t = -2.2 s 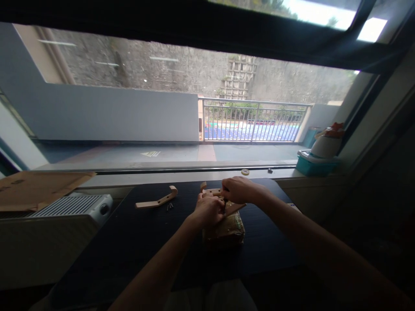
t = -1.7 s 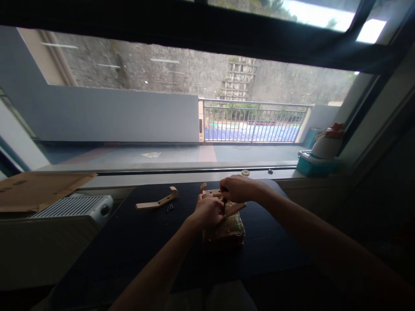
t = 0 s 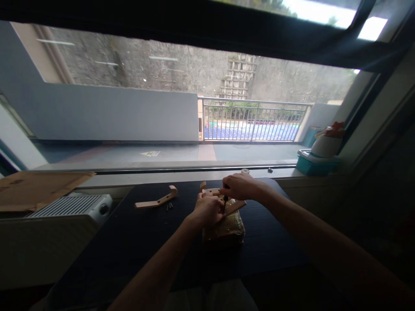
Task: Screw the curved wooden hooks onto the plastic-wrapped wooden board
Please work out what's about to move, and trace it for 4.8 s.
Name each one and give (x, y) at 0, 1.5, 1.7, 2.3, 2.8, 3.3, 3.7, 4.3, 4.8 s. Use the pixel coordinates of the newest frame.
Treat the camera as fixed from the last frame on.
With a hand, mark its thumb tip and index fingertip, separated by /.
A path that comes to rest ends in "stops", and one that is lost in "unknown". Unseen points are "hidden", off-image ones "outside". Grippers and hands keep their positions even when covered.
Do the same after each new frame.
small black-handled screwdriver: (226, 198) (225, 198) (226, 198) (226, 200) (225, 197) (226, 197) (224, 198) (234, 218) (226, 213)
left hand: (225, 213)/(225, 215) (225, 213)/(224, 215) (225, 213)/(224, 217) (209, 213)/(203, 200) (208, 218)/(202, 206) (207, 219)/(203, 206) (207, 218)/(203, 206) (208, 218)/(203, 206) (209, 220)/(205, 208)
right hand: (221, 191)/(226, 191) (223, 194)/(224, 195) (224, 192)/(226, 194) (225, 196)/(225, 193) (221, 192)/(224, 191) (224, 191)/(225, 191) (221, 191)/(223, 189) (236, 219)/(231, 213) (233, 218)/(227, 211)

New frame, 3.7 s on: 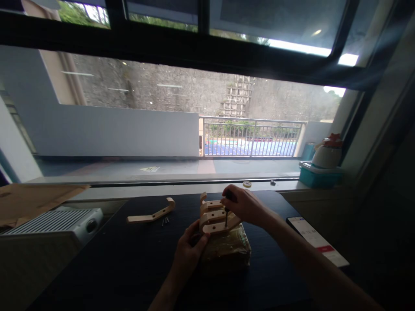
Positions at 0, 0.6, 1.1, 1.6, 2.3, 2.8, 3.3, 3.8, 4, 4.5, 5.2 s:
small black-handled screwdriver: (227, 208) (238, 232) (229, 227) (231, 227) (237, 214) (233, 212) stops
left hand: (208, 233)/(203, 220) (208, 233)/(203, 220) (210, 236)/(206, 222) (210, 234)/(206, 223) (211, 234)/(207, 223) (211, 238)/(209, 229) (212, 237)/(208, 229) (212, 238)/(207, 225) stops
right hand: (224, 200)/(225, 199) (240, 233)/(234, 227) (237, 233)/(230, 225) (239, 233)/(231, 224) (237, 212)/(239, 211) (233, 199)/(237, 203) (232, 200)/(235, 204) (230, 203)/(233, 205) stops

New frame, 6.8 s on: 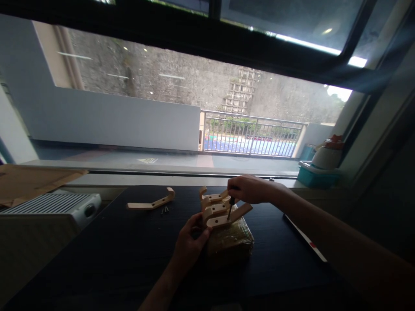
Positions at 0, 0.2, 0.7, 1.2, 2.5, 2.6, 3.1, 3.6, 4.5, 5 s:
left hand: (211, 228)/(205, 216) (210, 227)/(206, 216) (211, 227)/(206, 215) (211, 227)/(206, 215) (211, 227)/(206, 215) (211, 227)/(206, 215) (210, 227)/(205, 213) (212, 222)/(219, 213) (222, 216)/(226, 226) (221, 218)/(225, 226)

